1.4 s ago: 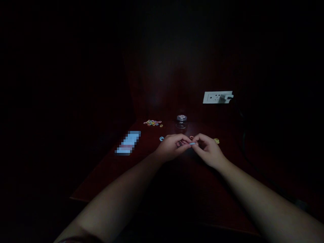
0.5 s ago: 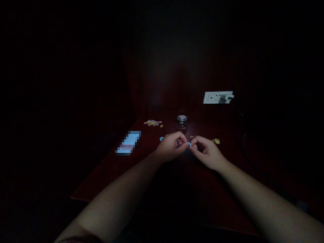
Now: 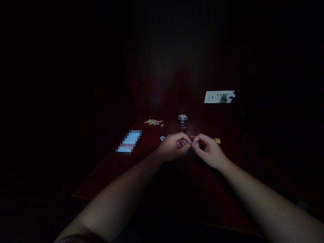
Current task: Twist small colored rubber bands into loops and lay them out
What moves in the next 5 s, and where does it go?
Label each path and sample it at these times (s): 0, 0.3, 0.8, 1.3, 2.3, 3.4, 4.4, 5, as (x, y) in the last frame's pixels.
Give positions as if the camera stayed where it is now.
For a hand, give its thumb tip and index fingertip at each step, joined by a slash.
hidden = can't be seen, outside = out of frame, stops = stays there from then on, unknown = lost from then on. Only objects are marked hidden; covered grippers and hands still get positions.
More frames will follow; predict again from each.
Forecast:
right hand: (192, 146)/(194, 147) (191, 146)/(192, 145) (192, 144)/(194, 146) (193, 142)/(194, 144) (195, 139)/(197, 141) (194, 141)/(195, 144) (192, 142)/(193, 143) (192, 143)/(192, 144)

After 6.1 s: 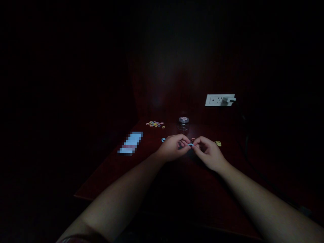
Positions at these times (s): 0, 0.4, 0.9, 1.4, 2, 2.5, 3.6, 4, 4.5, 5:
right hand: (193, 146)/(193, 148) (193, 146)/(194, 147) (192, 147)/(192, 146) (192, 147)/(193, 148) (193, 145)/(194, 147) (193, 146)/(194, 147) (193, 146)/(193, 147) (197, 141)/(198, 143) (194, 143)/(195, 145) (190, 149)/(192, 152)

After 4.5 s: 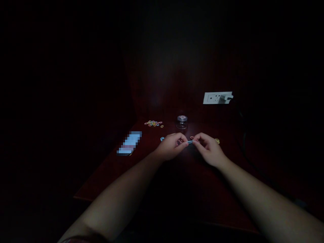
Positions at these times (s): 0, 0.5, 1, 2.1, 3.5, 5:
right hand: (193, 141)/(194, 144) (189, 147)/(191, 150) (190, 146)/(192, 149) (190, 144)/(192, 147) (190, 145)/(191, 145) (194, 144)/(195, 146)

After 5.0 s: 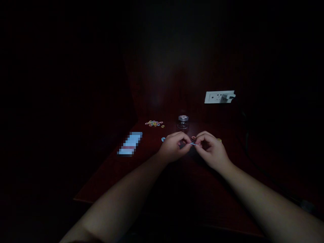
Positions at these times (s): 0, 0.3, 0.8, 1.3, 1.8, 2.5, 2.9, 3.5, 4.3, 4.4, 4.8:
light blue rubber band: (193, 144) (194, 145) (192, 143) (192, 144) (185, 136) (184, 141) (190, 146) stops
left hand: (190, 145)/(190, 144) (191, 145)/(191, 145) (189, 144)/(189, 143) (189, 146)/(188, 145) (181, 137)/(183, 136) (183, 142)/(183, 141) (189, 147)/(189, 146) (187, 145)/(187, 144) (190, 146)/(190, 144) (188, 145)/(187, 144) (190, 146)/(187, 145)
right hand: (196, 144)/(197, 146) (196, 144)/(197, 147) (193, 146)/(194, 146) (195, 142)/(197, 144) (194, 145)/(194, 147) (190, 147)/(188, 144) (190, 148)/(193, 154) (191, 147)/(193, 152) (191, 144)/(193, 147) (191, 145)/(193, 148) (190, 146)/(189, 149)

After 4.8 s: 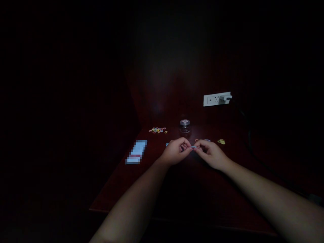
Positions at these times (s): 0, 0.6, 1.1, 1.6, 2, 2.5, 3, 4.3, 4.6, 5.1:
light blue rubber band: (193, 147) (181, 140) (168, 144) stops
left hand: (193, 149)/(191, 148) (178, 140)/(178, 140) (166, 145)/(166, 144) (172, 144)/(170, 143) (171, 146)/(171, 143) (169, 146)/(169, 142) stops
right hand: (194, 149)/(193, 152) (195, 149)/(196, 152) (196, 149)/(197, 153) (195, 150)/(198, 154) (195, 151)/(198, 155) (195, 151)/(198, 156) (195, 151)/(198, 155) (193, 154)/(196, 157) stops

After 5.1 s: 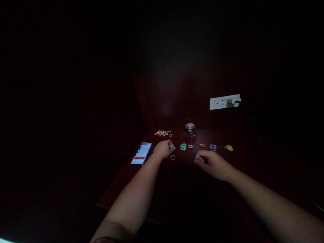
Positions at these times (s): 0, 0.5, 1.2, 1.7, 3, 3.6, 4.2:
yellow rubber band: (171, 136) (171, 136) (174, 134) (176, 134) (197, 151) stops
left hand: (174, 149)/(171, 147) (173, 149)/(174, 145) (172, 134)/(172, 133) (176, 132)/(175, 132) (198, 154)/(196, 151) (196, 152)/(195, 151) (191, 149)/(192, 149)
right hand: (194, 161)/(198, 165) (194, 161)/(198, 165) (194, 170)/(196, 173) (194, 169)/(198, 172) (198, 150)/(198, 152) (196, 153)/(197, 154) (196, 153)/(200, 157)

